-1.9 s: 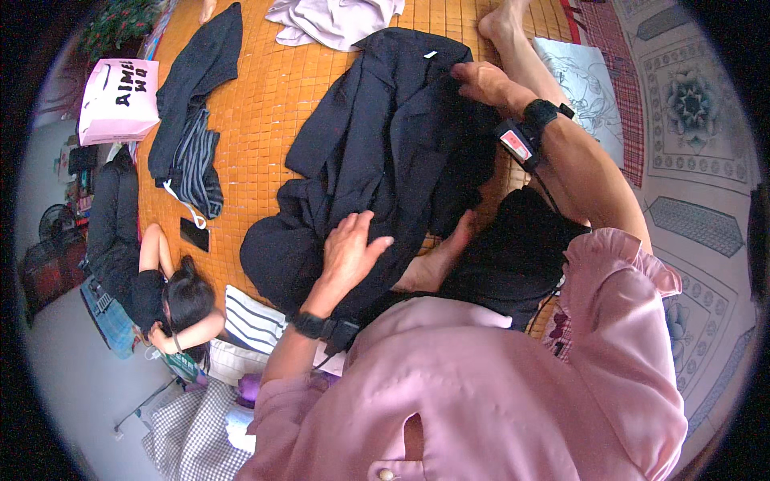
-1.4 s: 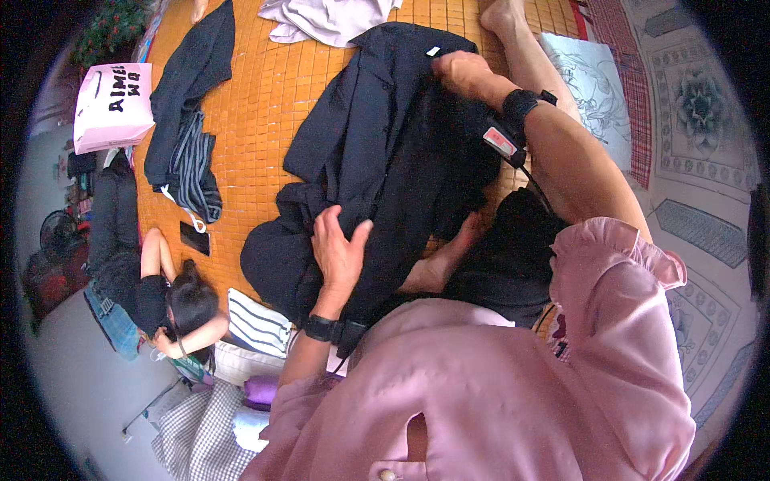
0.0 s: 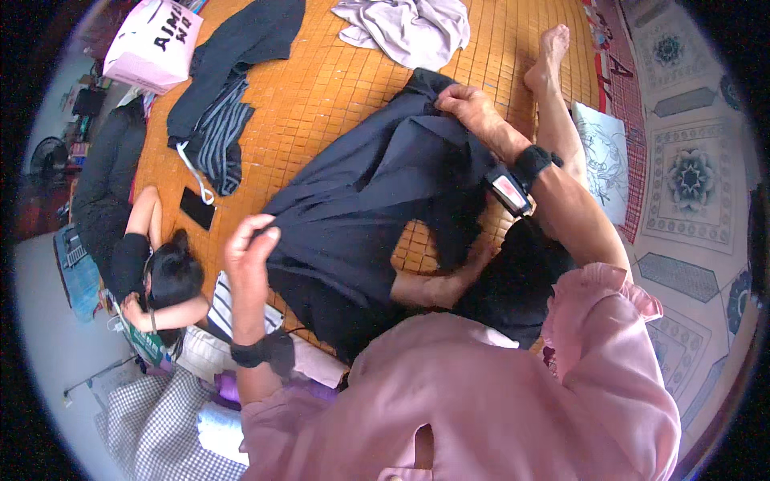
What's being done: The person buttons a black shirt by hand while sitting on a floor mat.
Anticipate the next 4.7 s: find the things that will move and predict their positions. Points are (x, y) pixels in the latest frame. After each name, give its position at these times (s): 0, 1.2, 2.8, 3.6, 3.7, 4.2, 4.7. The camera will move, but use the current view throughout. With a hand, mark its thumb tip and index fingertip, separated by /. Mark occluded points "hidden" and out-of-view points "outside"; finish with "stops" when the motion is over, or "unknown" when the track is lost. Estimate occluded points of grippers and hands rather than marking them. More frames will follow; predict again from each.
black button-up shirt: (367, 204) (338, 245) (355, 246) (345, 242) (346, 243) (337, 242) (337, 243)
left hand: (274, 238)/(273, 225) (351, 263)/(349, 251) (360, 238)/(361, 231) (363, 247)/(360, 238) (361, 249)/(359, 242) (366, 254)/(363, 248) (367, 257)/(359, 248)
right hand: (439, 108)/(439, 108) (413, 253)/(411, 250) (369, 221)/(374, 221) (377, 242)/(382, 242) (376, 251)/(381, 247) (373, 249)/(382, 247) (367, 244)/(378, 248)

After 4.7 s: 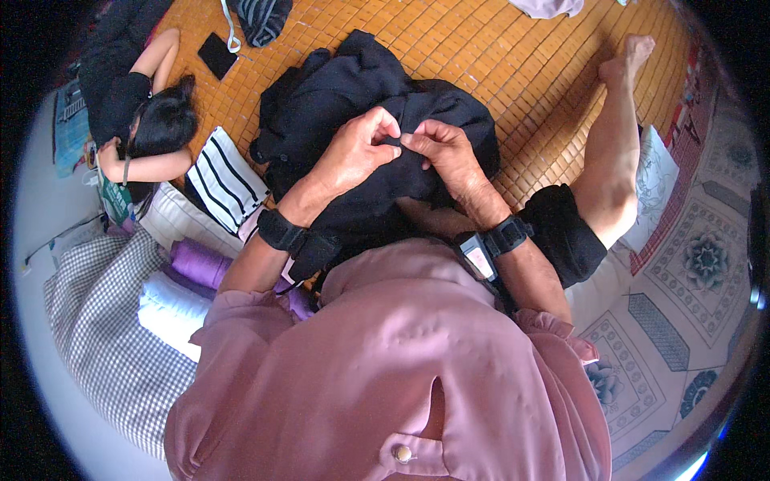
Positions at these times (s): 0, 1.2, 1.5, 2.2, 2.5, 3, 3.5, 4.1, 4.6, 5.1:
black button-up shirt: (371, 123) (375, 120) (379, 123) (381, 119) (380, 117) (391, 119) stops
left hand: (397, 151)/(393, 138) (396, 140)/(392, 136) (397, 136)/(394, 131) (393, 134)/(392, 127) (394, 145)/(393, 126) stops

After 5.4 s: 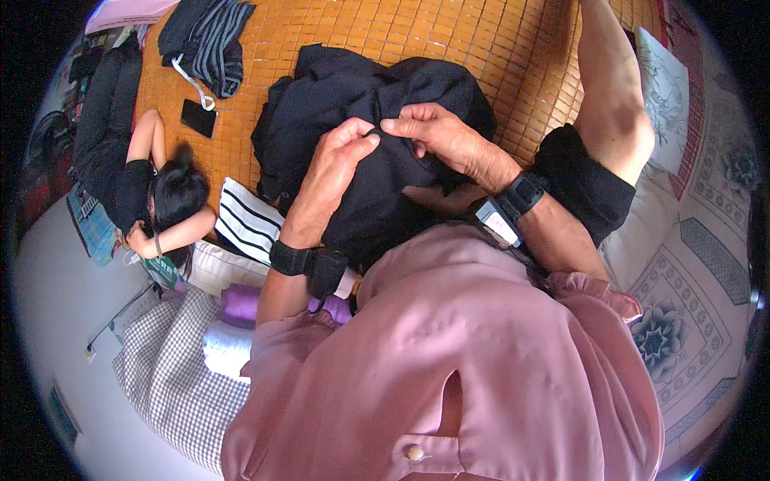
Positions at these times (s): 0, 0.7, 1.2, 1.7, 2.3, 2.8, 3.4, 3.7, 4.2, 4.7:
left hand: (379, 139)/(382, 140) (374, 133)/(374, 141) (381, 146)/(376, 144) (376, 138)/(373, 141) (371, 142)/(375, 137) (375, 143)/(374, 137) (379, 150)/(374, 143) (384, 152)/(377, 145) (389, 151)/(381, 147) (390, 151)/(385, 148)
right hand: (387, 128)/(398, 140) (385, 132)/(398, 143) (390, 143)/(404, 144) (388, 144)/(408, 146) (389, 147)/(407, 150) (389, 145)/(412, 147) (388, 143)/(410, 144) (389, 142)/(408, 142) (393, 137)/(404, 130) (393, 136)/(401, 127)

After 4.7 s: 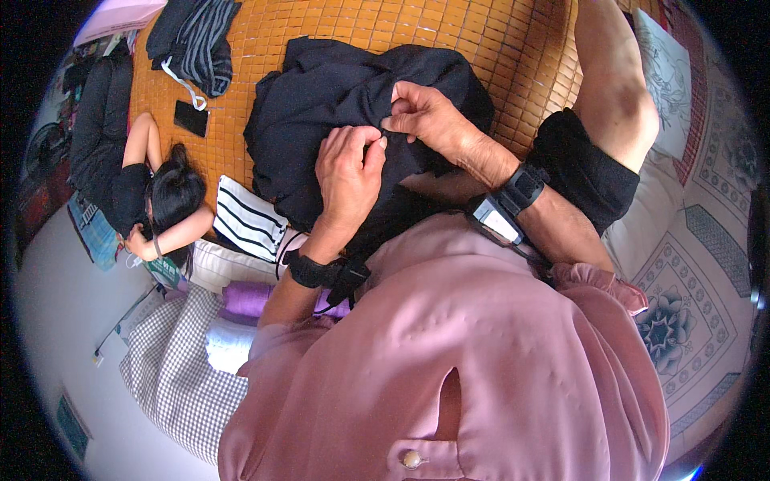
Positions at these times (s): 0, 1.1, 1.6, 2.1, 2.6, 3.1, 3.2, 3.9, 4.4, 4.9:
black button-up shirt: (359, 114) (358, 113) (360, 111) (361, 109) (358, 109) (348, 127) (346, 128) (361, 123) (369, 120) (376, 114)
left hand: (380, 140)/(375, 137) (372, 128)/(368, 132) (370, 126)/(372, 133) (371, 122)/(373, 129) (370, 135)/(371, 137) (335, 196)/(326, 190) (335, 188)/(326, 181) (374, 181)/(375, 173) (326, 120)/(325, 103) (367, 154)/(365, 142)
right hand: (383, 125)/(390, 115) (386, 132)/(383, 109) (386, 133)/(378, 107) (388, 129)/(385, 105) (395, 114)/(403, 114) (457, 80)/(460, 76) (462, 61)/(464, 58) (447, 106)/(430, 87) (421, 154)/(410, 145) (423, 175)/(410, 164)

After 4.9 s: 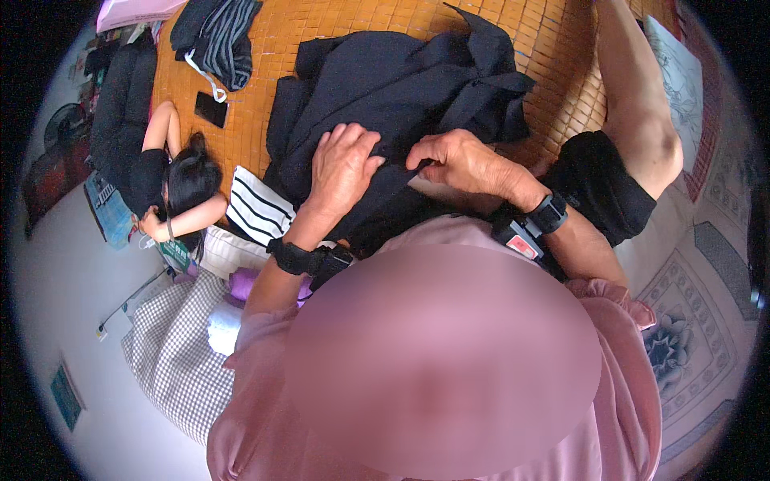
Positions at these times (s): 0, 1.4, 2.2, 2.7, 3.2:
left hand: (374, 152)/(373, 140) (369, 144)/(380, 145) (394, 151)/(397, 150) (399, 141)/(402, 134) (397, 139)/(404, 136)
right hand: (427, 175)/(415, 164) (413, 133)/(409, 132) (415, 111)/(408, 107) (415, 146)/(426, 160) (416, 150)/(428, 158)

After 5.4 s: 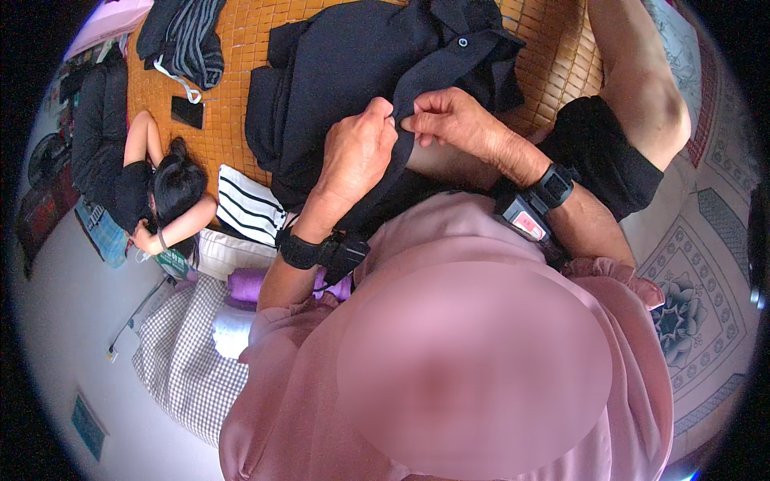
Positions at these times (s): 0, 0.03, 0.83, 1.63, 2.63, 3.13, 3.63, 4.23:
left hand: (390, 120)/(384, 119) (390, 119)/(383, 119) (392, 131)/(389, 130) (398, 133)/(393, 136) (393, 138)/(388, 134) (389, 124)/(386, 127) (393, 117)/(393, 125) (391, 117)/(397, 125)

